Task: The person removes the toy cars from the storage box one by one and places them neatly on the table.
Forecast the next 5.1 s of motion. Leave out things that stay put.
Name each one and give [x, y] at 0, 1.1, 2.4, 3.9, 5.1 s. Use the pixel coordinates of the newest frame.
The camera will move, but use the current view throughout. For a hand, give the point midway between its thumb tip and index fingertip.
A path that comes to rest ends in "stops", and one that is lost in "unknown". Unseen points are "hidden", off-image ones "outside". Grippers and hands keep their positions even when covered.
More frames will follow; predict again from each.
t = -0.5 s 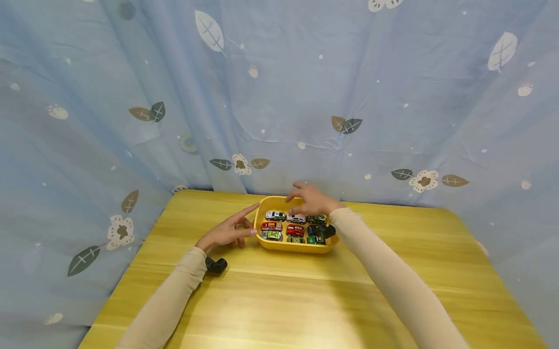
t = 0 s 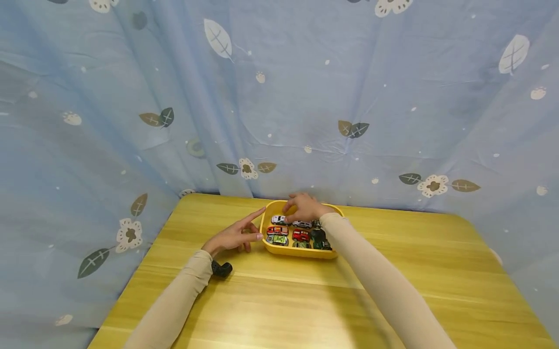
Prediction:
white and black toy car: [280, 220] [282, 220] [320, 195] [364, 219] [363, 224]
right hand: [281, 217] [282, 222] [321, 195] [364, 220] [363, 225]

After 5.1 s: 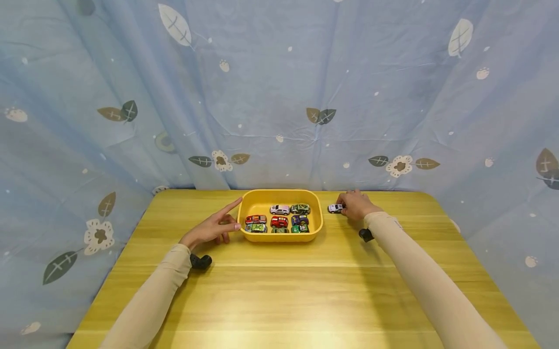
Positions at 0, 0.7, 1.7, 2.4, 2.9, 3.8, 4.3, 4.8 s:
right hand: [337, 209] [335, 209] [287, 193] [258, 214] [254, 216] [251, 218] [251, 220] [251, 214]

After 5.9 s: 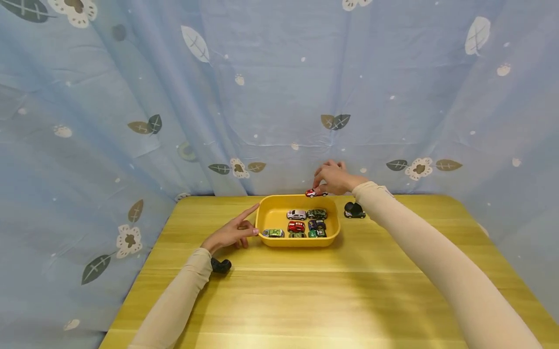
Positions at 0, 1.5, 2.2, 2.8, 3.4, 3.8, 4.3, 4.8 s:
red and orange toy car: [316, 192] [369, 210] [358, 222] [356, 225] stops
right hand: [312, 191] [365, 209] [353, 221] [353, 224] [353, 225] [351, 221] [329, 201] [301, 201]

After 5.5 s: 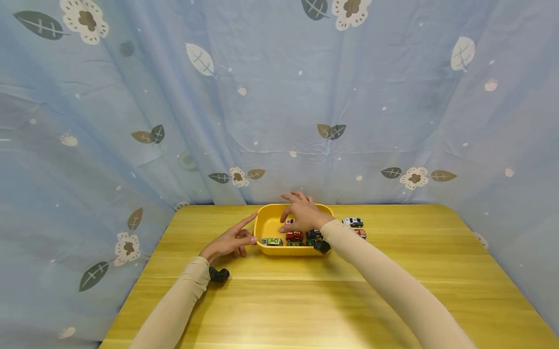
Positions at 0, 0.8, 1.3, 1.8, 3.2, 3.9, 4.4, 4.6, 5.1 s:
lime green and blue toy car: [273, 241] [273, 241] [271, 241] [271, 240] [328, 210] [360, 230] [359, 242] [359, 245] [359, 246]
right hand: [278, 227] [271, 242] [272, 244] [271, 242] [326, 211] [358, 229] [357, 241] [357, 245] [357, 246]

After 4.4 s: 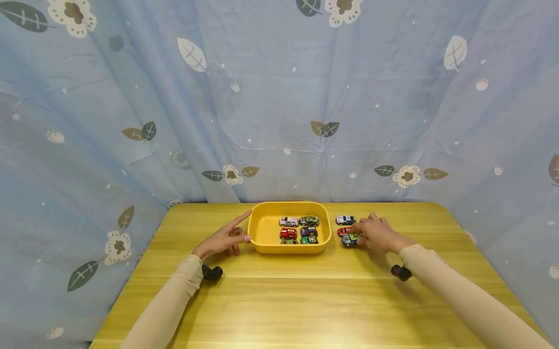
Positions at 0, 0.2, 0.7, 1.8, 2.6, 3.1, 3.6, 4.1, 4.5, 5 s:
right hand: [350, 239] [350, 243] [350, 244] [350, 246] [350, 242] [320, 217] [304, 213] [298, 212] [290, 214] [287, 221]

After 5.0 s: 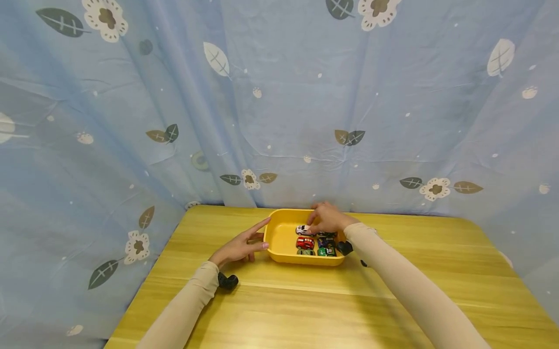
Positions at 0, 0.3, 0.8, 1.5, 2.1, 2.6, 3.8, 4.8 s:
white and pink toy car: [305, 230] [306, 230] [305, 229] [307, 225] [328, 214] [354, 210] [396, 224] [395, 233]
right hand: [305, 230] [305, 231] [305, 232] [307, 226] [329, 215] [354, 211] [396, 225] [396, 233]

